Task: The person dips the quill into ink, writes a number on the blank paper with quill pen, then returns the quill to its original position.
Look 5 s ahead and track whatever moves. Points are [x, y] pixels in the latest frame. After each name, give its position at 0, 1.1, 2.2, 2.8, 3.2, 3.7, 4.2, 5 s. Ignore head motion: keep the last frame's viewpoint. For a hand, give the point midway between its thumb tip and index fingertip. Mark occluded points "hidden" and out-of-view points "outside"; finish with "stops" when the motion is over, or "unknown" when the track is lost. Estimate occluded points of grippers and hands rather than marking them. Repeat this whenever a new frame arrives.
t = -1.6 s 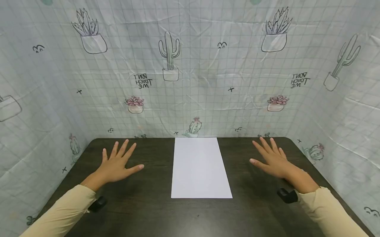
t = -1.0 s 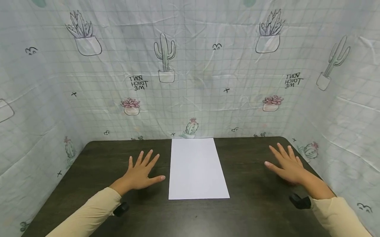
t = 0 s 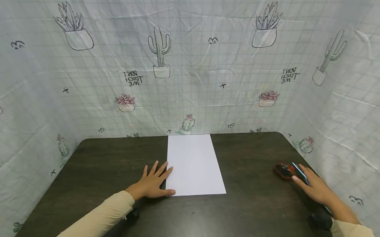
blue feather quill pen: [311, 186] [312, 192] [305, 184] [300, 178] [322, 176] [330, 177] [328, 170] [317, 164]
right hand: [302, 169] [305, 172] [304, 163] [306, 162] [306, 162] [304, 161] [299, 164] [295, 168]

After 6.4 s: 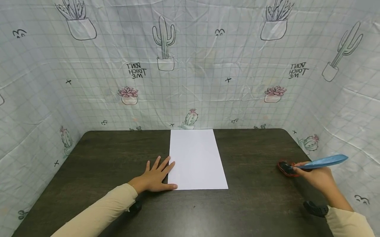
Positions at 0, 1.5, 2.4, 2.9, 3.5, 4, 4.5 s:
blue feather quill pen: [319, 163] [320, 166] [278, 147] [242, 139] [219, 138] [214, 138] [212, 138]
right hand: [299, 167] [298, 167] [260, 146] [229, 141] [210, 141] [206, 140] [206, 140]

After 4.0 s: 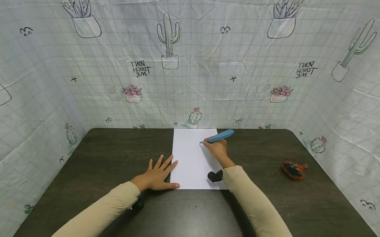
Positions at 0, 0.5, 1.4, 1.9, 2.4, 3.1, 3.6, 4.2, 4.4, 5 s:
blue feather quill pen: [217, 138] [216, 137] [215, 139] [214, 140] [211, 141] [209, 144] [211, 147] [216, 150] [218, 150] [221, 148]
right hand: [210, 140] [210, 140] [209, 141] [208, 142] [204, 144] [201, 149] [203, 154] [208, 156] [210, 156] [213, 153]

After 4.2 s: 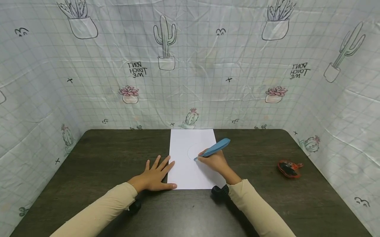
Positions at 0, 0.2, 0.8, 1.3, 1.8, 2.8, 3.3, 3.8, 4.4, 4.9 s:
blue feather quill pen: [213, 149] [215, 150] [218, 148] [217, 147] [214, 147] [209, 149] [208, 151] [207, 152] [213, 147] [222, 145]
right hand: [205, 156] [207, 156] [210, 153] [209, 149] [205, 149] [200, 152] [199, 154] [199, 154] [203, 147] [211, 144]

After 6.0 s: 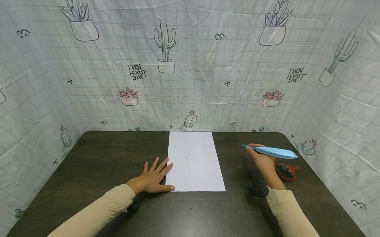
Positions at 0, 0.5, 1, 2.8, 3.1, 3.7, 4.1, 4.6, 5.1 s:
blue feather quill pen: [270, 151] [303, 157] [306, 171] hidden [312, 187] [312, 189] stops
right hand: [253, 145] [281, 149] [296, 153] unknown

